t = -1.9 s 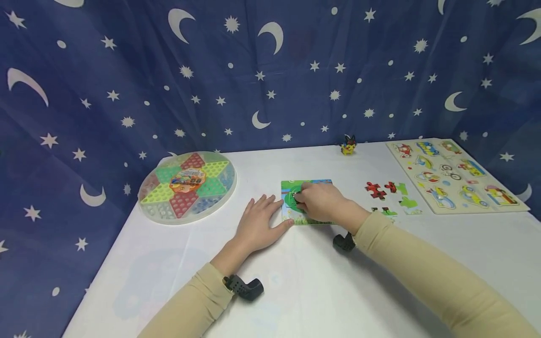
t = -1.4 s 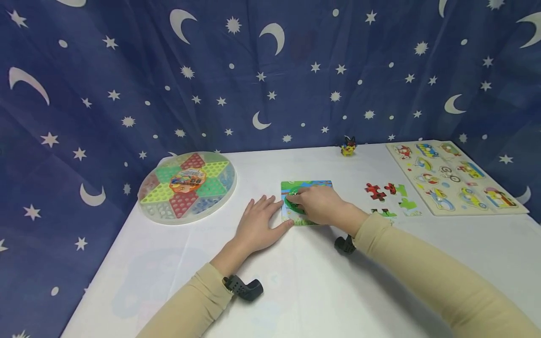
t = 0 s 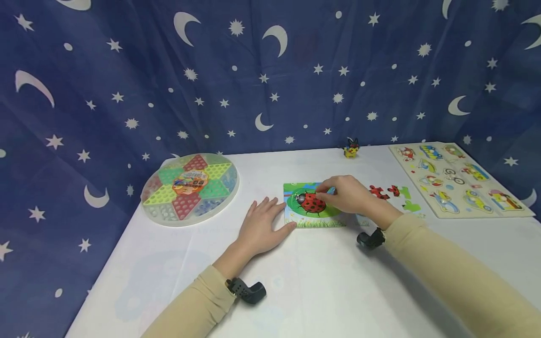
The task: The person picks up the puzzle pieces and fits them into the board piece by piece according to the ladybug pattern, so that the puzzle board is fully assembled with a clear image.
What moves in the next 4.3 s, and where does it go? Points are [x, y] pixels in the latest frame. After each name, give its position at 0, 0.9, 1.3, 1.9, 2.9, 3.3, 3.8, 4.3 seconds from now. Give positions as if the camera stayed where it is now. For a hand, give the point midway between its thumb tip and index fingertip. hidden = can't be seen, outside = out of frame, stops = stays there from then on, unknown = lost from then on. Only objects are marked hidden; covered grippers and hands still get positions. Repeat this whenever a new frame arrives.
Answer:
red spotted puzzle piece: [379, 192] [379, 192] [379, 192] [379, 192] [374, 190] [374, 188] [368, 186] [357, 187]
right hand: [315, 196] [347, 189] [360, 191] [377, 192] [376, 194] [375, 192] [367, 186] [356, 187]

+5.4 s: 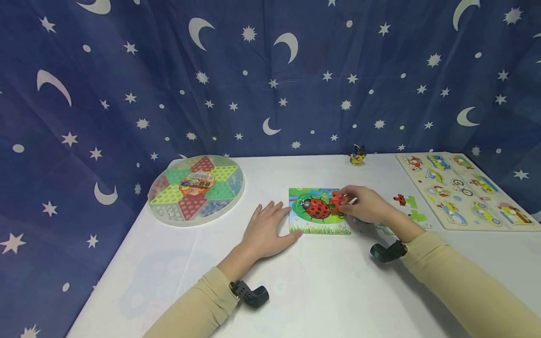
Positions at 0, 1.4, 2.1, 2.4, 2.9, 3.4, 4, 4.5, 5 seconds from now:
red spotted puzzle piece: [339, 202] [318, 206] stops
right hand: [337, 202] [319, 205] [314, 209] [314, 209] [315, 206] [324, 203] [343, 202] [361, 198] [383, 197]

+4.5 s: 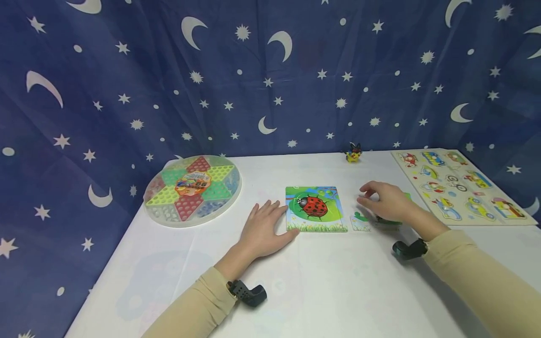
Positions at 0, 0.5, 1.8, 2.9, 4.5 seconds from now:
red and green puzzle piece: [398, 196] [398, 196] [399, 196] [395, 193] [355, 196]
right hand: [357, 196] [379, 195] [406, 200] [396, 193] [355, 194]

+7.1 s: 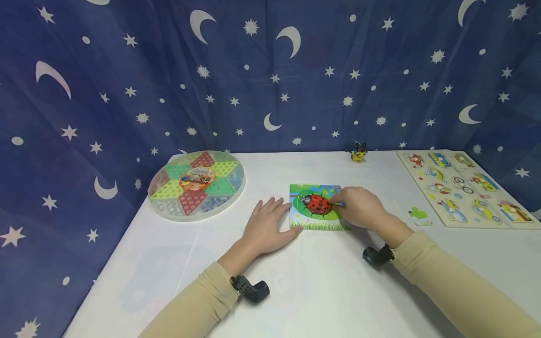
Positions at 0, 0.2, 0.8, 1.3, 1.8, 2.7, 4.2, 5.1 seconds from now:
pale blue and green corner puzzle piece: [364, 221] [364, 221] [364, 221] [364, 221] [364, 220] [360, 219] [344, 216] [336, 216]
right hand: [330, 207] [331, 207] [340, 206] [359, 210] [359, 221] [355, 222] [339, 216] [331, 217]

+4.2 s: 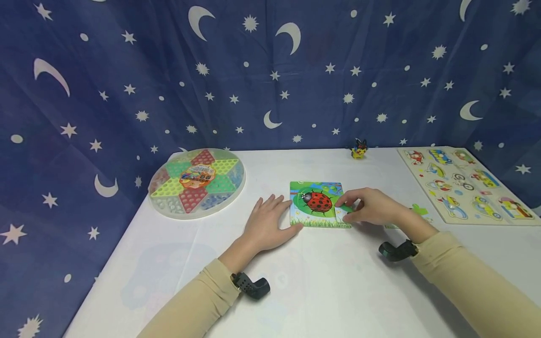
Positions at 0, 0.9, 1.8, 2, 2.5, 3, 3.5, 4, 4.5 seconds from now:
pale blue and green corner puzzle piece: [344, 213] [336, 214] [321, 213] [318, 213] [310, 213] [307, 214] [304, 214] [302, 214] [299, 216]
right hand: [339, 214] [331, 214] [317, 214] [313, 214] [307, 213] [303, 213] stops

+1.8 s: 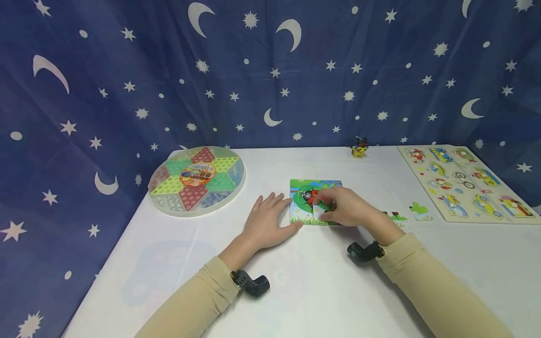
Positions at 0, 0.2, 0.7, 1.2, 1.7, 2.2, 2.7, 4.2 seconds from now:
pale blue and green corner puzzle piece: [321, 211] [318, 211] [310, 211] [307, 212] [304, 212] [302, 212] stops
right hand: [317, 212] [313, 212] [307, 212] [303, 211] [300, 212] [298, 213] [301, 213] [331, 207]

